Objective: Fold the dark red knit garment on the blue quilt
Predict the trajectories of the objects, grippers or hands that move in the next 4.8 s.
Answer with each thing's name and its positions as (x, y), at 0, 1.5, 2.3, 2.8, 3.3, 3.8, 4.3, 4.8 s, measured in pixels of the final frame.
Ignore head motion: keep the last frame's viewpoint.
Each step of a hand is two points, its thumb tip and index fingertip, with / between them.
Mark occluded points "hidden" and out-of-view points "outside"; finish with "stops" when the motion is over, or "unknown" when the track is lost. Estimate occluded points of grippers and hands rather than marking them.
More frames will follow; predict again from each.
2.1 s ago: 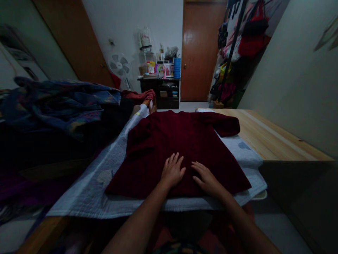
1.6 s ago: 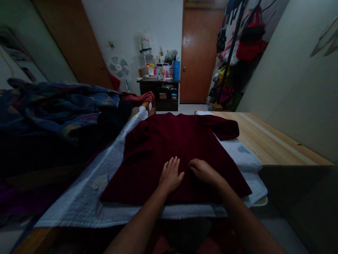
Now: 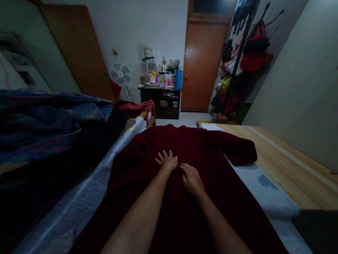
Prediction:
left hand: (176, 157)/(170, 152) (172, 152)/(168, 146) (167, 151)/(167, 146) (171, 141)/(167, 137) (170, 137)/(169, 132) (176, 136)/(171, 132) (167, 134)/(163, 130) (167, 135)/(163, 131)
right hand: (184, 175)/(180, 166) (180, 149)/(178, 145) stops

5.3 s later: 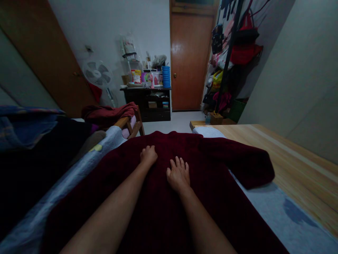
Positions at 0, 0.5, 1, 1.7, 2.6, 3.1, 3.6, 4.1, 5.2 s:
left hand: (155, 152)/(155, 148) (153, 169)/(146, 162) (152, 170)/(145, 163) (158, 170)/(150, 162) (166, 174)/(164, 163) (166, 174)/(164, 163) (156, 168)/(154, 161) (153, 168)/(149, 160) (169, 172)/(166, 162)
right hand: (168, 169)/(171, 160) (169, 169)/(171, 160) (178, 167)/(182, 158) (172, 169)/(174, 159) (180, 163)/(178, 158) (181, 179)/(179, 176) (183, 161)/(182, 161) (185, 163)/(181, 158) (186, 158)/(185, 158)

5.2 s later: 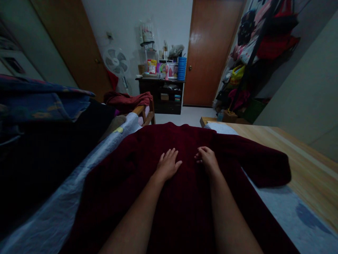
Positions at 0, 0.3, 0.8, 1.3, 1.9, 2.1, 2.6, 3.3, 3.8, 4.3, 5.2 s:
right hand: (198, 150)/(197, 150) (195, 154)/(194, 153) (190, 165)/(190, 166) (198, 147)/(197, 151) (183, 161)/(178, 151) (182, 160)/(179, 151) (188, 158)/(188, 149) (183, 157)/(179, 150) (184, 156)/(180, 153) (185, 153)/(183, 152) (190, 154)/(185, 145)

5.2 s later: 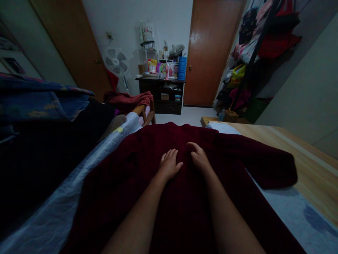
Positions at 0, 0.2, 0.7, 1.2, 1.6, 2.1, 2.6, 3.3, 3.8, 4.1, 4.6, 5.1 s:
left hand: (181, 163)/(178, 151) (182, 162)/(177, 151) (179, 161)/(183, 153) (184, 144)/(184, 139) (182, 141)/(179, 133) (174, 135)/(169, 131) (177, 142)/(176, 138) (162, 191)/(160, 175) (160, 201)/(162, 187) (148, 221)/(148, 197) (143, 227)/(145, 203) (142, 230)/(144, 204)
right hand: (192, 154)/(186, 145) (188, 156)/(181, 152) (187, 157)/(183, 150) (191, 157)/(184, 151) (190, 157)/(184, 152) (189, 157)/(184, 152) (188, 157)/(184, 152) (189, 158)/(186, 154) (192, 176)/(193, 166) (202, 190)/(200, 179) (201, 208)/(202, 192) (215, 187)/(211, 183)

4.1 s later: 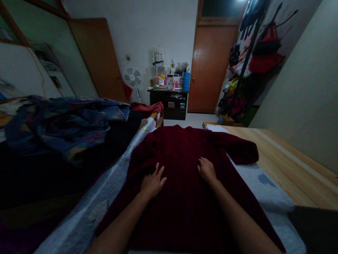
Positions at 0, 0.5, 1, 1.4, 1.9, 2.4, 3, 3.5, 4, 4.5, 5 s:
left hand: (165, 178)/(164, 167) (163, 179)/(163, 169) (163, 180)/(163, 169) (163, 180)/(163, 169) (163, 180)/(162, 170) (170, 183)/(168, 174) (192, 203)/(192, 189) (165, 206)/(168, 196) (156, 199)/(156, 197) (151, 194)/(152, 196) (136, 192)/(137, 195)
right hand: (198, 165)/(197, 160) (196, 173)/(197, 166) (206, 162)/(204, 162) (205, 159)/(204, 160) (206, 171)/(206, 175) (215, 181)/(215, 185) (199, 199)/(196, 189) (202, 201)/(199, 191) stops

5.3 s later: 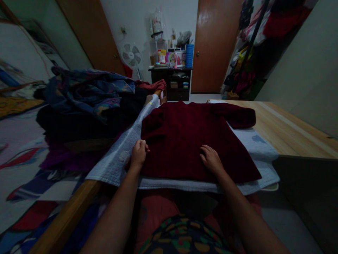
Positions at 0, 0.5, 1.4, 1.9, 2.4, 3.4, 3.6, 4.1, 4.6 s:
left hand: (145, 141)/(147, 146) (141, 145)/(141, 145) (196, 172)/(194, 155) (195, 171)/(193, 155) (195, 171)/(194, 155) (195, 170)/(193, 155) (195, 169)/(193, 155) (194, 169)/(194, 155) (191, 156)/(192, 148)
right hand: (201, 154)/(199, 148) (201, 154)/(200, 149) (203, 158)/(200, 150) (199, 161)/(198, 153) (200, 149)/(198, 147) (216, 141)/(215, 147) (224, 141)/(226, 141) (205, 152)/(205, 144) (219, 146)/(216, 143)

